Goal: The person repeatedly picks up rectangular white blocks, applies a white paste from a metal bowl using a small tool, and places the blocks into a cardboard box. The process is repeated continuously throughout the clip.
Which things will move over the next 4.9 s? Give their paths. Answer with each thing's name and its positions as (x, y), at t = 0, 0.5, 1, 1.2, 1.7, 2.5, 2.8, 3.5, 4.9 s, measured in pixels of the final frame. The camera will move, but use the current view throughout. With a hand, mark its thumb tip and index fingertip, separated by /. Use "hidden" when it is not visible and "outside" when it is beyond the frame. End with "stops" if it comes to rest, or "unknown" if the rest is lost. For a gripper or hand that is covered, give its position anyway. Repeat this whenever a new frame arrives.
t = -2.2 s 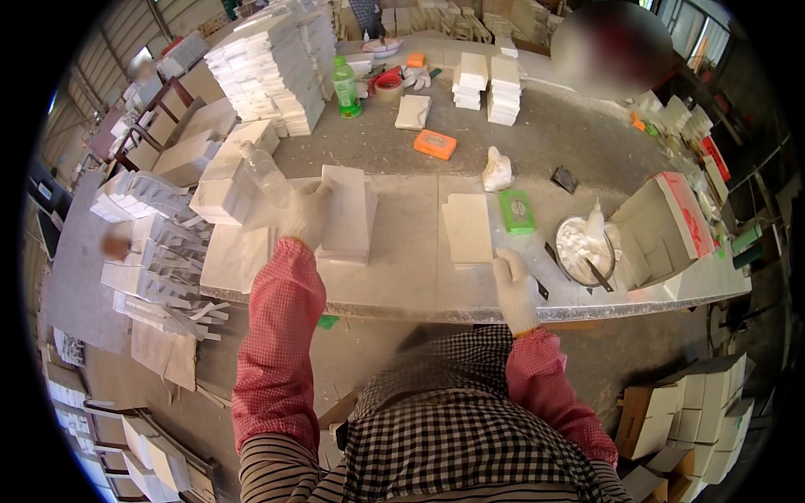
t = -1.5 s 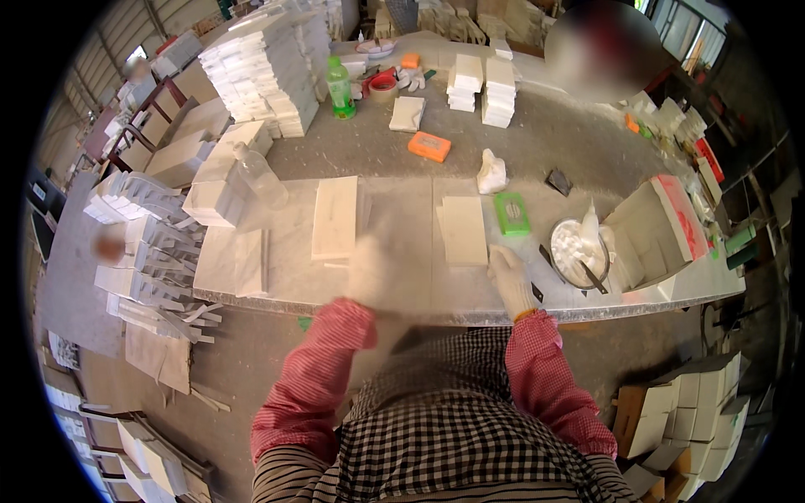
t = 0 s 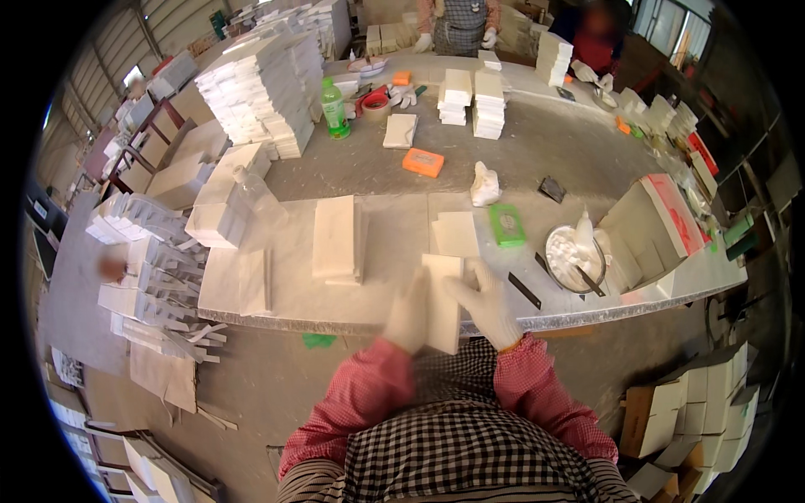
white rectangular tile: (440, 302) (369, 256) (327, 230) (333, 233) (333, 233) (333, 233) (333, 233) (333, 233) hidden
white rectangular tile: (458, 236) (458, 236) (458, 236) (458, 236) (461, 244) (455, 321) (446, 307) (406, 276) (327, 231)
white rectangular tile: hidden hidden hidden hidden hidden (458, 232) (458, 232) (458, 232) (470, 287)
left hand: (420, 270)/(439, 274) (349, 239)/(349, 241) (314, 209)/(313, 217) (322, 217)/(310, 222) (426, 272)/(418, 259) (417, 288)/(450, 277) (409, 274)/(464, 278) (374, 238)/(406, 243) (447, 267)/(453, 264)
right hand: (451, 282)/(459, 274) (477, 265)/(492, 250) (440, 277)/(473, 238) (444, 275)/(471, 233) (455, 273)/(488, 233) (412, 280)/(420, 242) (446, 250)/(451, 247) (446, 274)/(463, 244) (444, 308)/(475, 266)

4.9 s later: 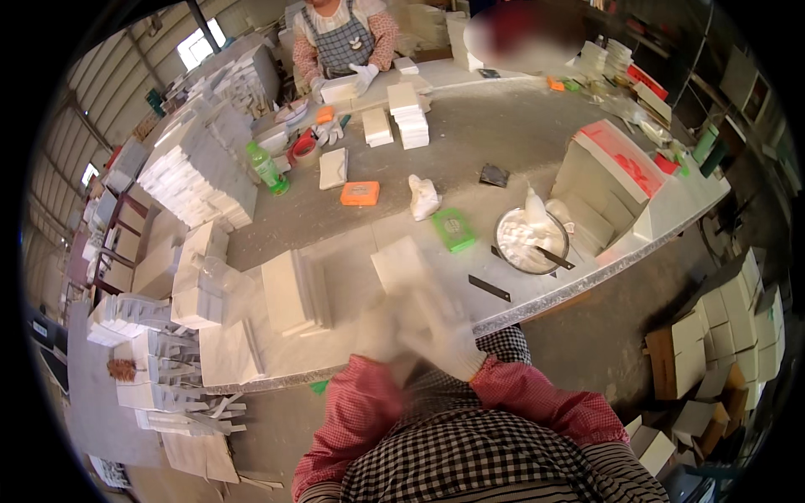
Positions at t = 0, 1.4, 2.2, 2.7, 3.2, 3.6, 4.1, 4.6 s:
white rectangular tile: (414, 311) (434, 287) (445, 261) (487, 247) (494, 222) stops
small metal spatula: (553, 258) (553, 258) (554, 254) (550, 252) (535, 257) (533, 260) (533, 254) (527, 255)
left hand: (402, 290)/(411, 284) (415, 294)/(389, 276) (431, 274)/(433, 272) (478, 266)/(481, 266) (486, 238)/(487, 242) (482, 236)/(484, 242) stops
right hand: (409, 330)/(425, 283) (461, 287)/(458, 290) (556, 265)/(562, 251) (561, 262)/(562, 260) (548, 266)/(547, 264) (546, 268)/(545, 268) (543, 271)/(538, 269) (536, 273)/(534, 269)

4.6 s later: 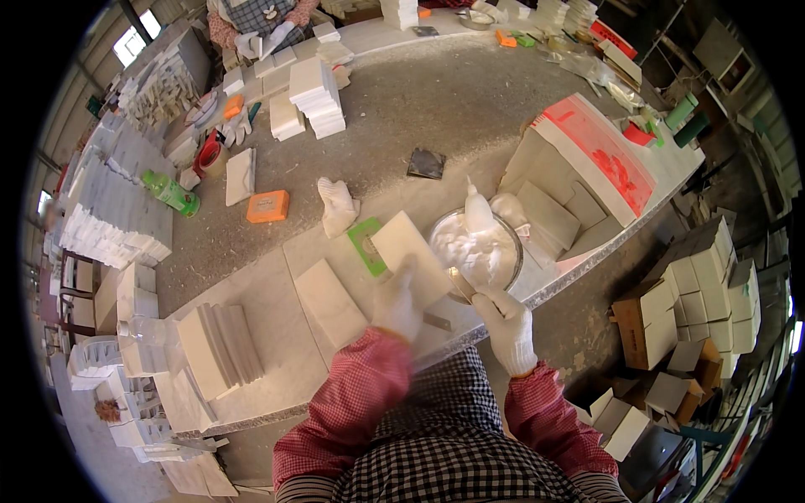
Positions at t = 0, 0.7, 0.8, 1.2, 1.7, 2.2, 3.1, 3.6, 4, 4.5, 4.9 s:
small metal spatula: (464, 285) (462, 287) (459, 284) (468, 291) (496, 283) (490, 278) stops
small white squeeze bottle: (478, 211) (478, 211) (478, 211) (478, 211) (478, 211) (480, 212) (481, 298) stops
right hand: (479, 299)/(477, 290) (480, 299)/(479, 289) (477, 298)/(476, 288) (488, 301)/(486, 295) (505, 267)/(514, 254) (474, 218)/(489, 204) (483, 294)/(483, 288) (484, 293)/(488, 289) (482, 292)/(486, 288) (485, 295)/(478, 282) (484, 294)/(478, 282)

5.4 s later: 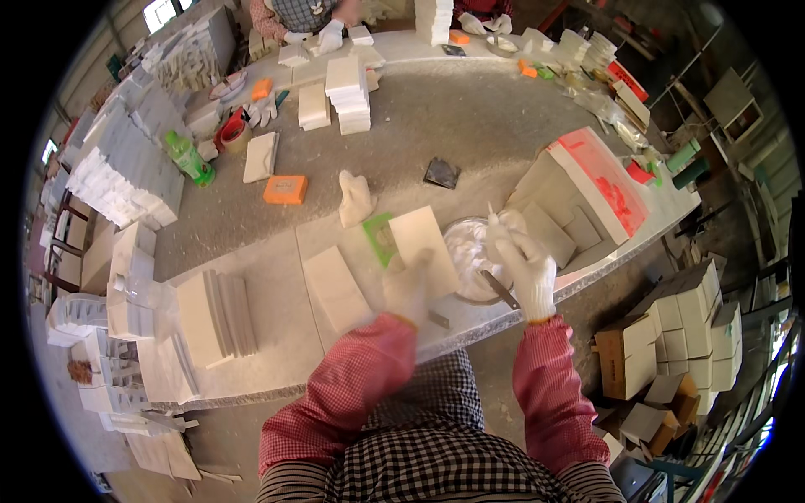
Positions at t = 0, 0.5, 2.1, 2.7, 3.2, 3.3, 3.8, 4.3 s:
white rectangular tile: (424, 253) (446, 218) (441, 231) (443, 231) (442, 231) (443, 231) (445, 230) (439, 235)
small metal spatula: (499, 289) (499, 289) (487, 269) (483, 265) (485, 265) (490, 264) (477, 269) (486, 275)
left hand: (424, 251)/(424, 251) (450, 230)/(446, 225) (440, 220)/(440, 216) (441, 222)/(449, 218) (439, 221)/(448, 219) (438, 222)/(447, 220) (440, 223)/(446, 219) (434, 227)/(440, 222)
right hand: (499, 251)/(501, 240) (500, 237)/(507, 222) (504, 285)/(494, 278) (498, 282)/(495, 271) (498, 282)/(496, 271) (501, 281)/(498, 270) (491, 279)/(479, 280) (498, 286)/(497, 278)

